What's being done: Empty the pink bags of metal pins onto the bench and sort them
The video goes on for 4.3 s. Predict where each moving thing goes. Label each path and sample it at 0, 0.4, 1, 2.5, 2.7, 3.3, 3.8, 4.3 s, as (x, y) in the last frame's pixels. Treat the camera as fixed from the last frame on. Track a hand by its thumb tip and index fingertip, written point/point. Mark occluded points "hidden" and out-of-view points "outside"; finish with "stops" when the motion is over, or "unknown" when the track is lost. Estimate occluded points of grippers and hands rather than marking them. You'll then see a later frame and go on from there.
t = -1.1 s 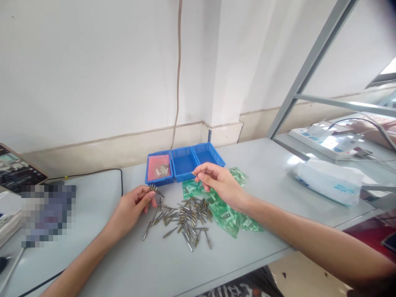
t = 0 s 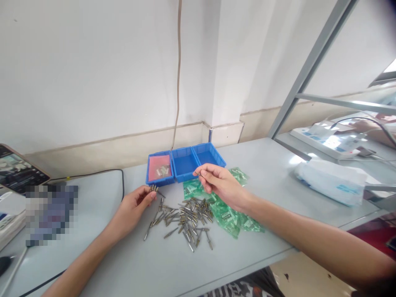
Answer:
small bunch of metal pins: (153, 190) (154, 190) (156, 194) (159, 197) (160, 198) (159, 196) stops
left hand: (157, 192)/(151, 201) (155, 193)/(152, 200) (156, 195)/(154, 198) (157, 200)/(160, 200) (156, 201)/(160, 200) (153, 199)/(157, 197) (148, 200)/(157, 196) (149, 199)/(154, 196)

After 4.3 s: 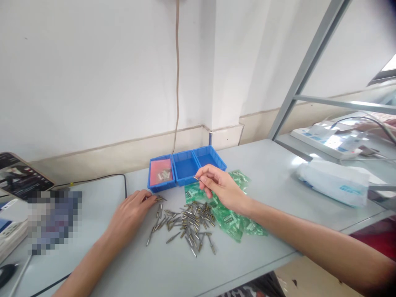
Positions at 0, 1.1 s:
right hand: (200, 175)/(198, 179) (196, 185)/(198, 185)

